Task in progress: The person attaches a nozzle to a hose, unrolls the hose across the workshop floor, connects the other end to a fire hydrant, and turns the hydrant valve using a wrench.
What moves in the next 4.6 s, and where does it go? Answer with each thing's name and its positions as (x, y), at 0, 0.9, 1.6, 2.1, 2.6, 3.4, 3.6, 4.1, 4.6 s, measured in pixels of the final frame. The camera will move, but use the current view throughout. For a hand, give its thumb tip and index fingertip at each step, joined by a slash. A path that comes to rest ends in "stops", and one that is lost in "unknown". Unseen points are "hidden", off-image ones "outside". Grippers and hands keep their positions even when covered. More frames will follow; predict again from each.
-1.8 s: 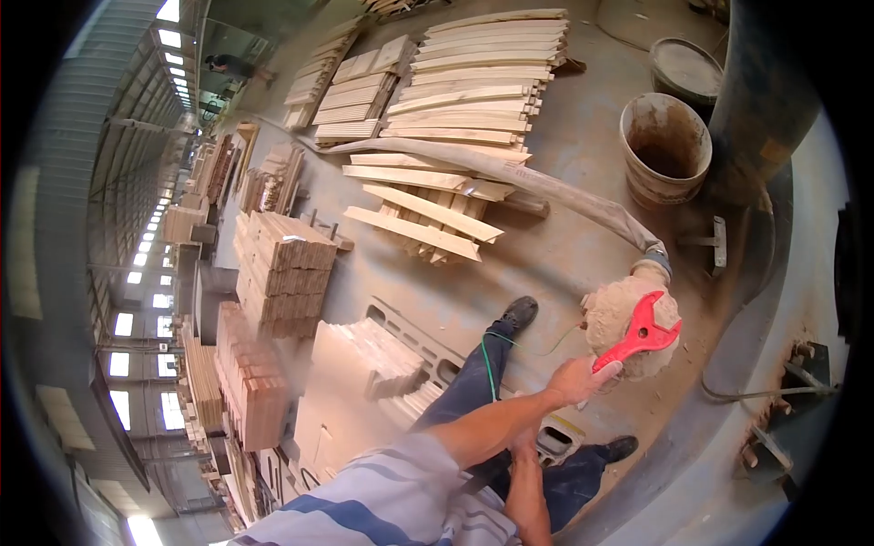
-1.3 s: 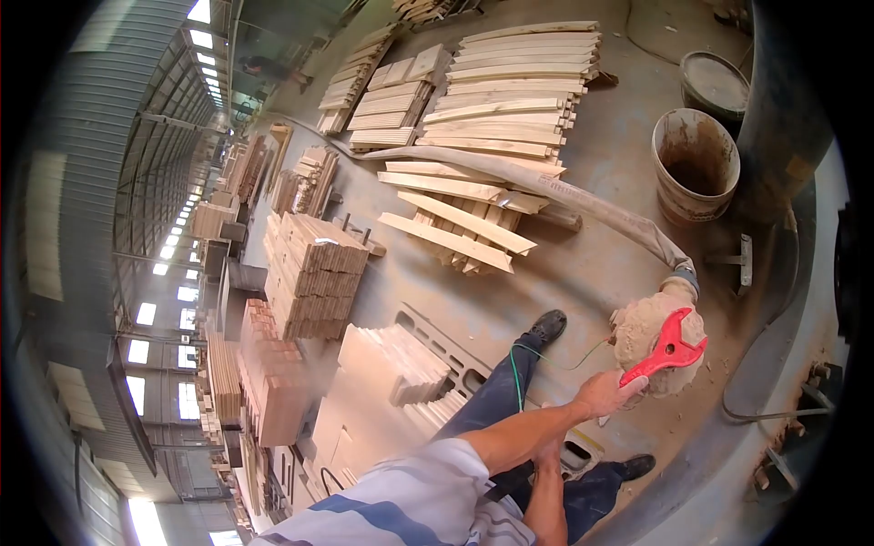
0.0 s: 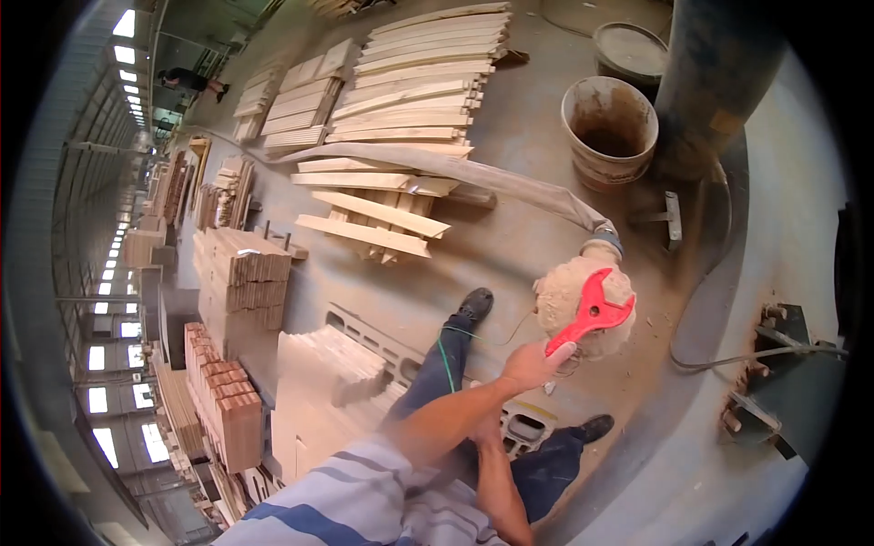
red hydrant wrench: (583, 324) (578, 326) (585, 325) (585, 322) (580, 325) (573, 337) stops
left hand: (577, 350)/(564, 355) (574, 346)/(561, 354) (571, 346)/(562, 360) (571, 346)/(563, 356) (573, 348)/(559, 356) (478, 342)/(476, 351) (393, 369)/(404, 380) (389, 341)/(396, 355) (366, 358)/(365, 366)
right hand: (468, 391)/(470, 391) (465, 394)/(464, 394) (458, 392)/(464, 392) (458, 392)/(463, 390) (467, 390)/(470, 388) (487, 379)/(485, 396) (488, 379)/(487, 395) (490, 378)/(488, 391) (489, 379)/(488, 388)

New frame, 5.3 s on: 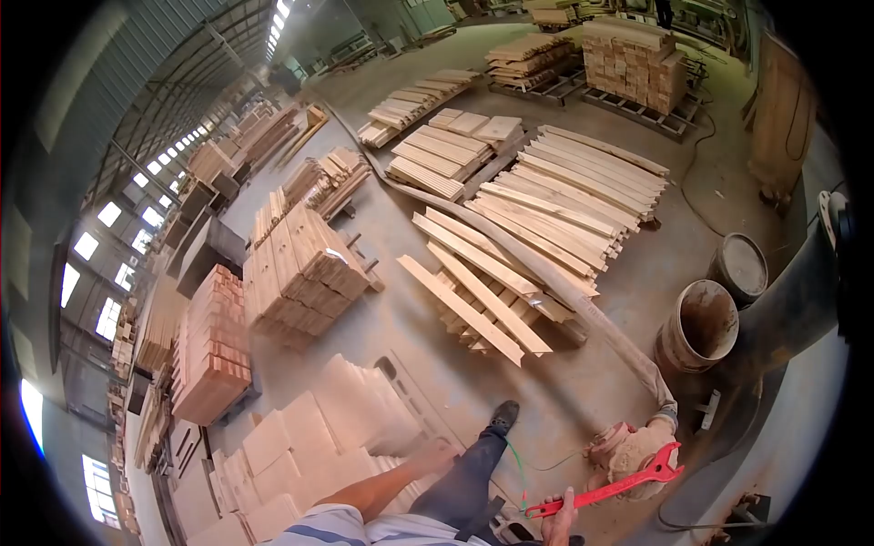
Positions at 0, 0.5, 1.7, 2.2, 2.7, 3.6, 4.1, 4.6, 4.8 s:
left hand: (461, 453)/(456, 453) (437, 448)/(432, 456) (409, 390)/(405, 387) (634, 478)/(620, 467) (640, 482)/(618, 481) stops
right hand: (572, 490)/(565, 496) (565, 489)/(562, 495) (561, 497)/(558, 504) (557, 496)/(544, 499) (548, 492)/(539, 499) (543, 496)/(540, 491) (559, 501)/(550, 507) (564, 502)/(558, 506) (565, 503)/(558, 505)

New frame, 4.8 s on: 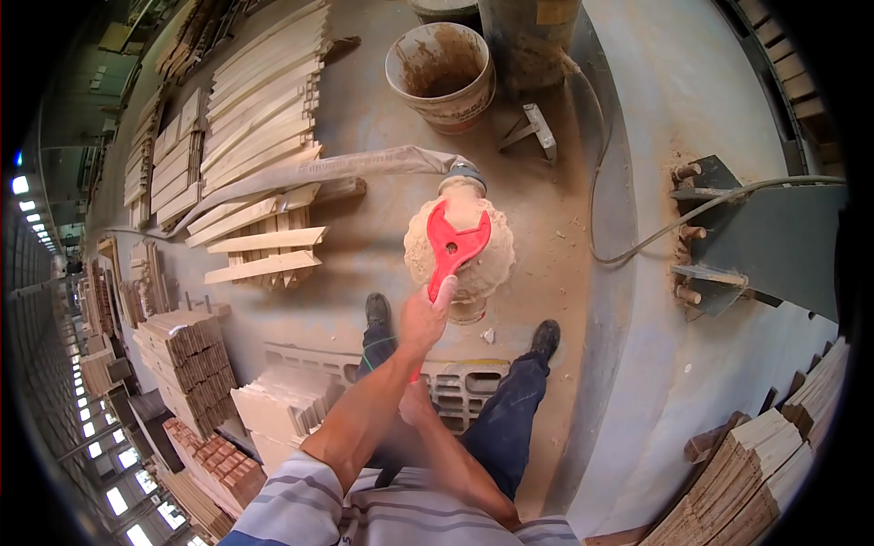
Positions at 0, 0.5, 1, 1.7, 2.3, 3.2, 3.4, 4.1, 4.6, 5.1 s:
left hand: (453, 279)/(438, 298) (454, 279)/(440, 296) (454, 279)/(443, 296) (455, 278)/(446, 298) (455, 278)/(447, 298) (450, 279)/(453, 293) (450, 280)/(453, 291) (450, 272)/(457, 303) (450, 272)/(458, 303) (449, 275)/(451, 293)
right hand: (390, 366)/(389, 372) (390, 370)/(389, 377) (392, 372)/(391, 379) (396, 373)/(394, 379) (399, 373)/(399, 383) (403, 389)/(404, 383) (403, 391)/(404, 384) (400, 375)/(401, 379) (402, 379)/(402, 387) (398, 377)/(398, 378)

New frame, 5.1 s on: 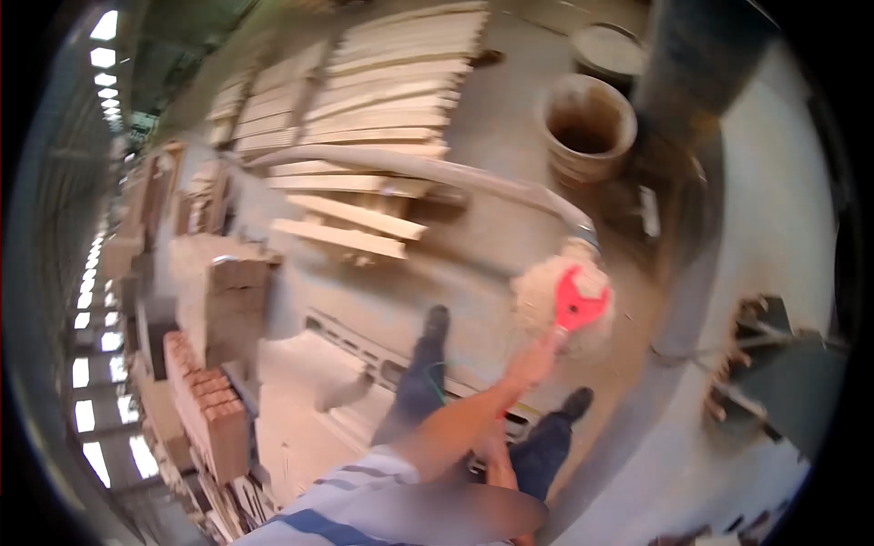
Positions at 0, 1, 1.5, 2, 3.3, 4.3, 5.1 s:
red hydrant wrench: (565, 319) (558, 322) (557, 322) (543, 316) (536, 313) stops
right hand: (470, 403)/(469, 403) (476, 401)/(471, 416) (485, 402)/(481, 421) (473, 399)/(466, 417) (480, 405)/(468, 422) (484, 406)/(471, 420) (487, 407)/(473, 416)

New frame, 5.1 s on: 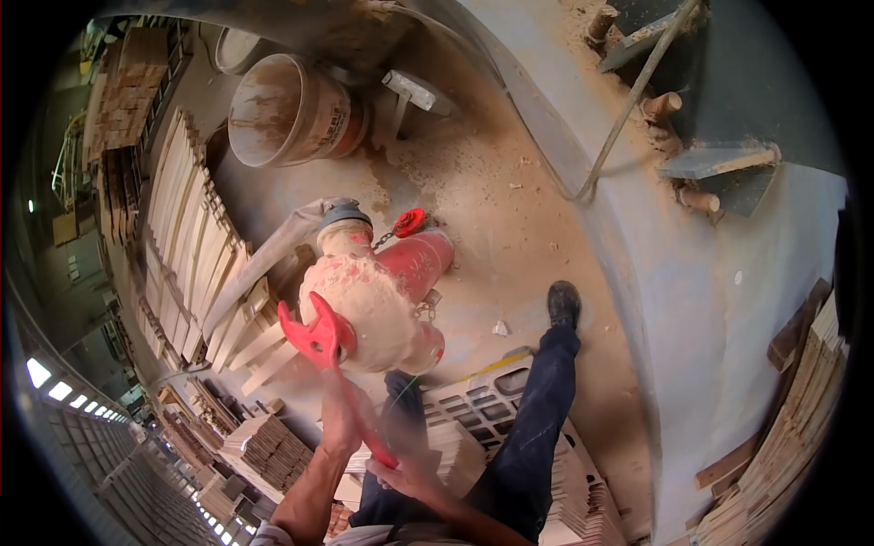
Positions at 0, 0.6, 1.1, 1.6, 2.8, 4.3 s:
red hydrant wrench: (325, 358) (327, 358) (328, 358) (340, 356) (373, 343) (350, 351)
left hand: (321, 372)/(353, 397) (322, 372)/(354, 398) (321, 372)/(353, 396) (327, 370)/(359, 396) (344, 368)/(387, 373) (338, 369)/(375, 390)
right hand: (368, 463)/(375, 471) (369, 462)/(376, 470) (369, 464)/(376, 466) (368, 465)/(380, 465) (395, 455)/(405, 446) (379, 461)/(385, 462)

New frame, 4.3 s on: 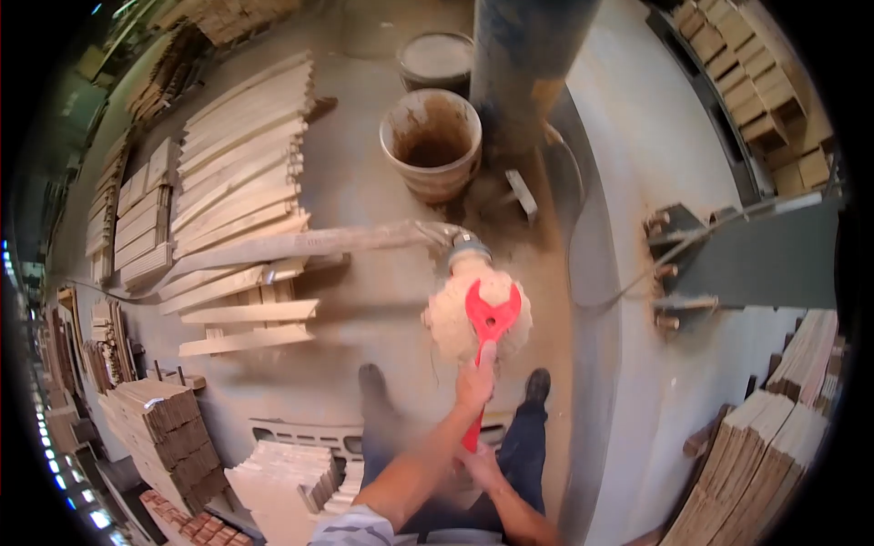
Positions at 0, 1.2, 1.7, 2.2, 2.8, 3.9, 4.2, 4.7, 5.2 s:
red hydrant wrench: (488, 339) (478, 339) (456, 340) (463, 336) (471, 338) (493, 349) (494, 348) (491, 336) (488, 335)
left hand: (490, 345)/(494, 374) (486, 343)/(486, 371) (479, 343)/(478, 370) (477, 346)/(476, 370) (476, 353)/(475, 363) (394, 427)/(396, 433) (419, 417)/(416, 421) (500, 353)/(482, 356) (499, 339)/(496, 353)
right hand: (454, 445)/(453, 449) (459, 441)/(458, 449) (449, 445)/(439, 452) (481, 433)/(464, 448) (455, 437)/(451, 453) (461, 427)/(464, 438) (460, 426)/(463, 438) (450, 453)/(452, 444) (461, 459)/(460, 458)

